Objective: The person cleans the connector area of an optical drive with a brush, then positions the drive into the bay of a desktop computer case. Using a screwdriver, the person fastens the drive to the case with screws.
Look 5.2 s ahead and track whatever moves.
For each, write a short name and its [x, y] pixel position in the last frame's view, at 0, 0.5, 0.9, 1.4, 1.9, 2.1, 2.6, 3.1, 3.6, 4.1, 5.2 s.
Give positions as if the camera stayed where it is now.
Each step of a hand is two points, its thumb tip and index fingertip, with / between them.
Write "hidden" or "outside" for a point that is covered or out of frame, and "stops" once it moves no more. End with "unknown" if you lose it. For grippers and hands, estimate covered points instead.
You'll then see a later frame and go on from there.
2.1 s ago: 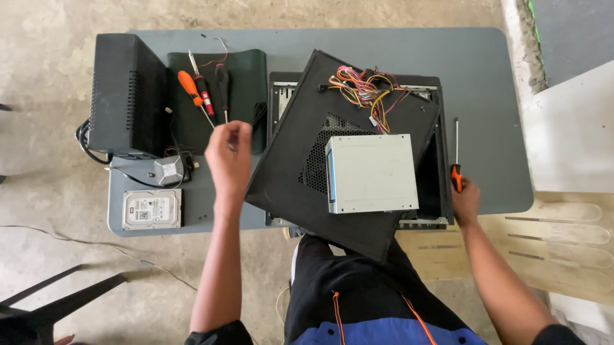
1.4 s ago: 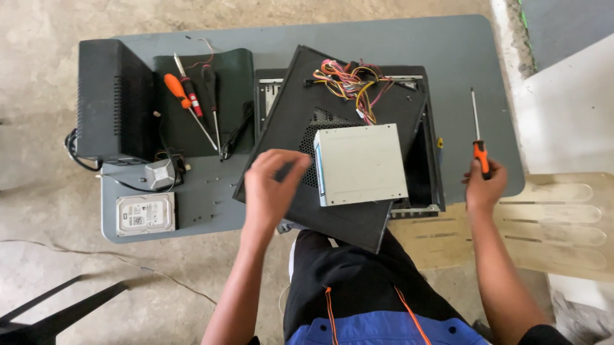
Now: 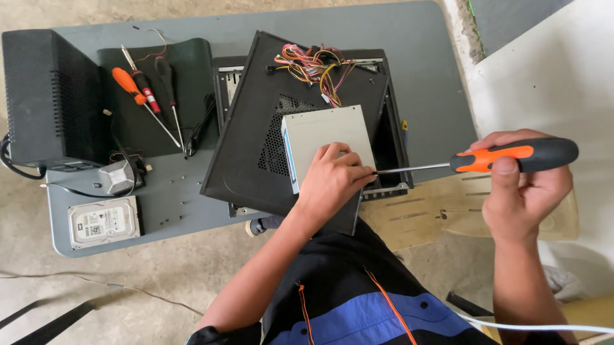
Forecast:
orange and black screwdriver: [475, 162] [461, 162] [454, 159] [441, 150] [439, 154] [434, 137] [431, 138] [440, 138] [460, 150] [460, 149] [488, 125]
left hand: [373, 176]/[370, 173] [372, 176]/[369, 174] [368, 178]/[370, 169] [366, 176]/[368, 167] [359, 179]/[374, 160] [358, 181]/[374, 158] [355, 183]/[375, 156] [353, 168]/[376, 157] [364, 182]/[377, 155] [370, 173]/[369, 171] [327, 135]/[334, 124]
right hand: [503, 155]/[490, 150] [477, 164]/[463, 153] [441, 136]/[472, 106] [450, 122]/[489, 120] [458, 125]/[494, 110] [490, 121]/[465, 91] [476, 122]/[471, 96] [483, 122]/[489, 93] [551, 108]/[525, 98] [563, 107]/[531, 102] [579, 94]/[543, 107]

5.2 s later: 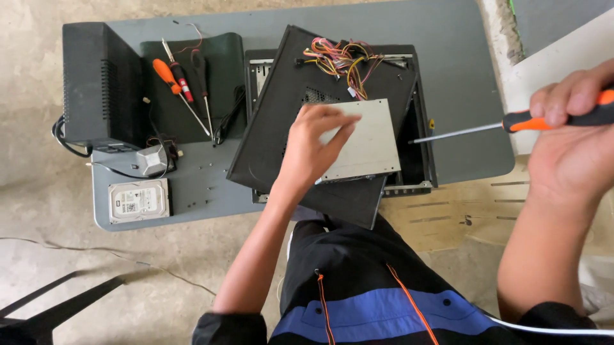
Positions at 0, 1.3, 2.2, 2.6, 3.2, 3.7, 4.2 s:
orange and black screwdriver: [523, 122] [397, 153] [403, 151] [401, 152] [395, 157] [389, 162] [391, 162]
left hand: [351, 127]/[359, 117] [324, 174]/[330, 170] [327, 176]/[328, 171] [325, 175]/[328, 171] [327, 175]/[329, 172] [324, 175]/[328, 173] [325, 173]/[326, 168]
right hand: outside/[585, 105] [473, 119]/[449, 118] [480, 113]/[453, 119] [480, 119]/[453, 121] [467, 141]/[441, 133] [454, 158]/[430, 146] [448, 154]/[430, 145]

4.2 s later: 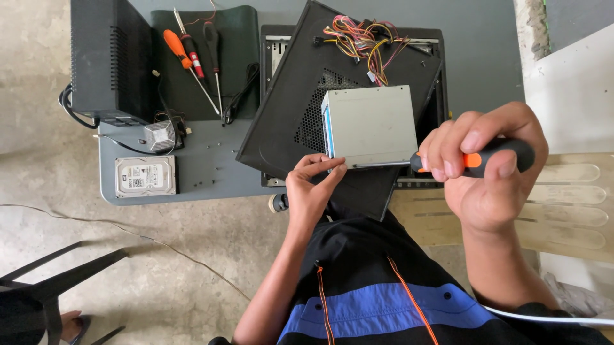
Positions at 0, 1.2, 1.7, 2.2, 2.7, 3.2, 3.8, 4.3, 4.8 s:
orange and black screwdriver: [428, 162] [420, 157] [406, 160] [384, 145] [387, 143] [386, 153] [379, 149] [367, 166] [378, 136]
right hand: [502, 158]/[472, 145] [529, 132]/[482, 144] [497, 143]/[459, 150] [436, 130]/[389, 114] [448, 116]/[411, 106] [454, 138]/[417, 129] [418, 163]/[412, 94] [376, 181]/[369, 148] [411, 127]/[426, 94]

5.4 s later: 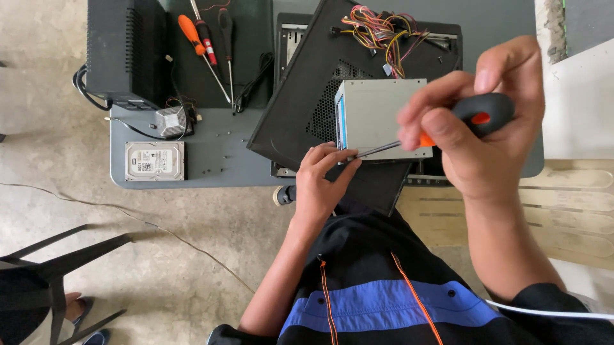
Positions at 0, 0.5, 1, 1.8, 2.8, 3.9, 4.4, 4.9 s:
orange and black screwdriver: [429, 133] [431, 131] [424, 137] [412, 134] [416, 132] [433, 124] [457, 52] [430, 56]
left hand: [357, 160]/[355, 153] [359, 164]/[352, 144] [358, 163]/[352, 146] [359, 162]/[353, 145] [359, 161]/[353, 144] [359, 163]/[354, 147] [368, 91]/[351, 55] [365, 89]/[365, 82]
right hand: [430, 111]/[484, 90] [434, 120]/[500, 87] [426, 127]/[495, 91] [481, 119]/[428, 72] [476, 127]/[437, 85] [475, 101]/[482, 71] [519, 37]/[535, 3] [475, 43]/[487, 11]

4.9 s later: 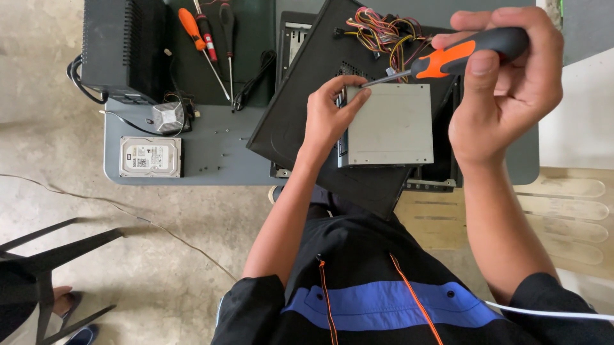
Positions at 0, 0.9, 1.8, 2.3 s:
orange and black screwdriver: [437, 64] [440, 61] [430, 42] [543, 76]
right hand: [485, 53]/[496, 21] [499, 44]/[510, 13] [455, 5]/outside outside/[563, 69]

